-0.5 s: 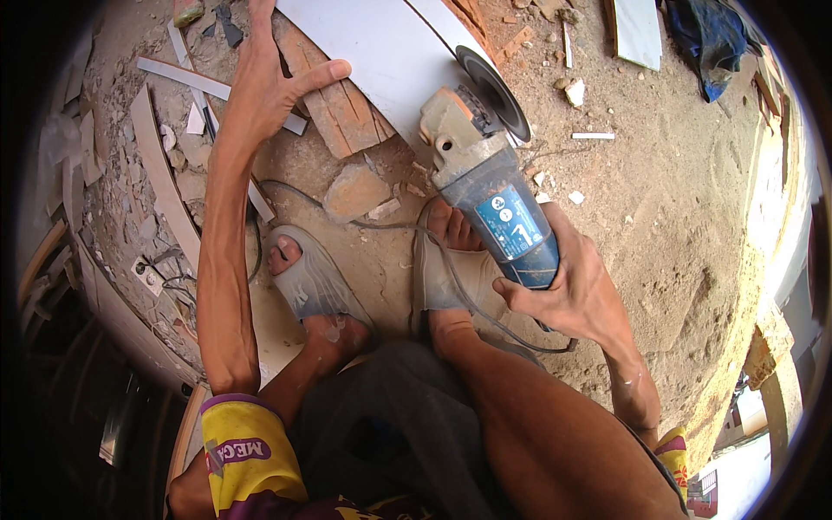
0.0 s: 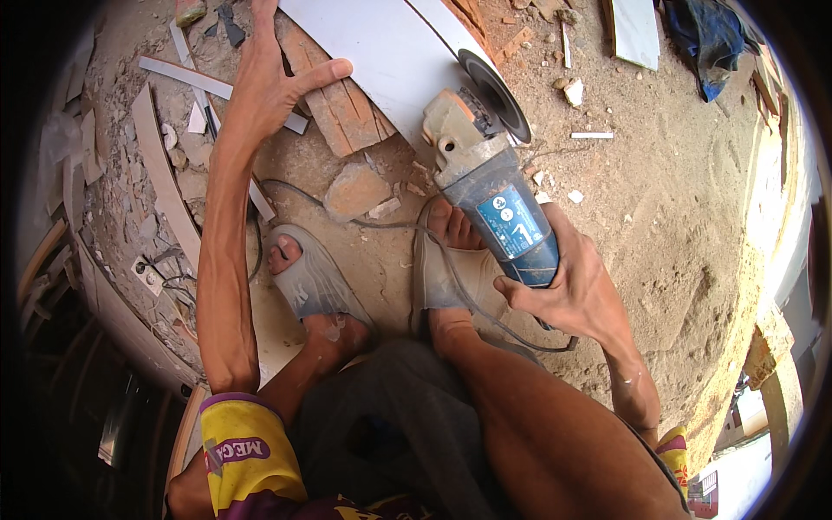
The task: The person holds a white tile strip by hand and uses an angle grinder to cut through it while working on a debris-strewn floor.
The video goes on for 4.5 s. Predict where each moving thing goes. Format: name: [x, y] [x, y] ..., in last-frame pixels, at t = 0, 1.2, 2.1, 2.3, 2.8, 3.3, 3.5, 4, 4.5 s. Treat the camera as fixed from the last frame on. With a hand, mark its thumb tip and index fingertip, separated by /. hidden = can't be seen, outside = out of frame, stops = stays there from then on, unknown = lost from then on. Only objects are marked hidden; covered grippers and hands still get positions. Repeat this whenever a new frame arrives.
blue angle grinder: [493, 183] [501, 192] [504, 196] stops
right hand: [505, 288]/[522, 226] [511, 293]/[531, 235] stops

